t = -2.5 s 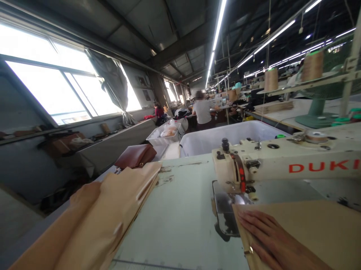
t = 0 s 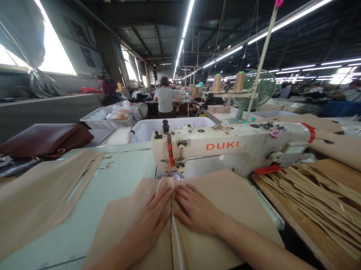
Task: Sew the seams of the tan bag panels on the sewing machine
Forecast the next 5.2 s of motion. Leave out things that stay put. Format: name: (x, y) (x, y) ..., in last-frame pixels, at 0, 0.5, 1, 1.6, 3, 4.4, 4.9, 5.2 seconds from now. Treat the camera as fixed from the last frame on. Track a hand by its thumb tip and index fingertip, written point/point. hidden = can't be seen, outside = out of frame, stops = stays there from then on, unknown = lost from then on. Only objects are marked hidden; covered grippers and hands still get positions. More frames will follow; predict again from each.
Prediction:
tan fabric panel with a slit: (131, 224) (132, 212) (128, 217) (134, 227) (132, 228) (135, 214) (134, 225) (130, 238)
tan fabric panel with a zipper: (223, 218) (210, 197) (205, 197) (205, 204) (208, 212) (217, 210) (207, 207) (199, 212)
left hand: (167, 206)/(171, 187) (169, 195)/(175, 185) (167, 200)/(174, 187) (171, 183)/(172, 182) (171, 200)/(170, 197) (183, 217)/(175, 228) (166, 198)/(170, 187) (166, 201)/(171, 188)

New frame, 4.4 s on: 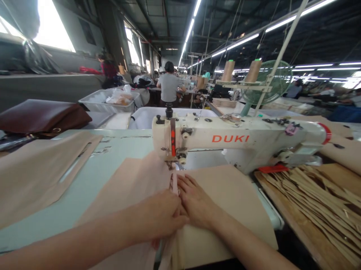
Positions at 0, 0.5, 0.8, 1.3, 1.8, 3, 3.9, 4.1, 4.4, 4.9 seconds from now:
tan fabric panel with a slit: (130, 202) (129, 212) (125, 225) (123, 226) (128, 196) (134, 185) (126, 206) (129, 215) (124, 231) (120, 223)
tan fabric panel with a zipper: (226, 210) (221, 209) (220, 211) (220, 210) (217, 206) (217, 187) (219, 203) (223, 207) (226, 212) (222, 213)
left hand: (181, 209)/(172, 220) (164, 188)/(169, 177) (164, 191)/(170, 178) (162, 190)/(171, 180) (163, 200)/(170, 180) (167, 192)/(171, 172) (162, 207)/(168, 186) outside/(168, 244) outside/(176, 263) (136, 264)/(147, 221)
right hand: (174, 205)/(169, 186) (173, 203)/(168, 186) (176, 200)/(167, 185) (176, 199)/(168, 189) (169, 199)/(169, 189) (177, 181)/(169, 173) (185, 193)/(178, 185) (192, 261)/(193, 267) outside (186, 260)/(173, 249)

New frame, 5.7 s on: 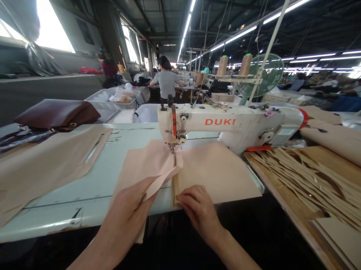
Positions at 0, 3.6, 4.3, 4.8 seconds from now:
tan fabric panel with a slit: (141, 171) (146, 166) (146, 164) (146, 157)
tan fabric panel with a zipper: (214, 173) (212, 161) (211, 157) (207, 150)
right hand: (182, 202)/(176, 199) (177, 155)/(175, 156) (179, 157)/(173, 157) (183, 159)/(172, 154)

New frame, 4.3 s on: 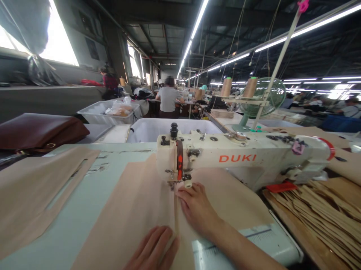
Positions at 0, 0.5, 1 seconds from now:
tan fabric panel with a slit: (135, 214) (137, 202) (137, 203)
tan fabric panel with a zipper: (226, 202) (220, 190) (220, 188)

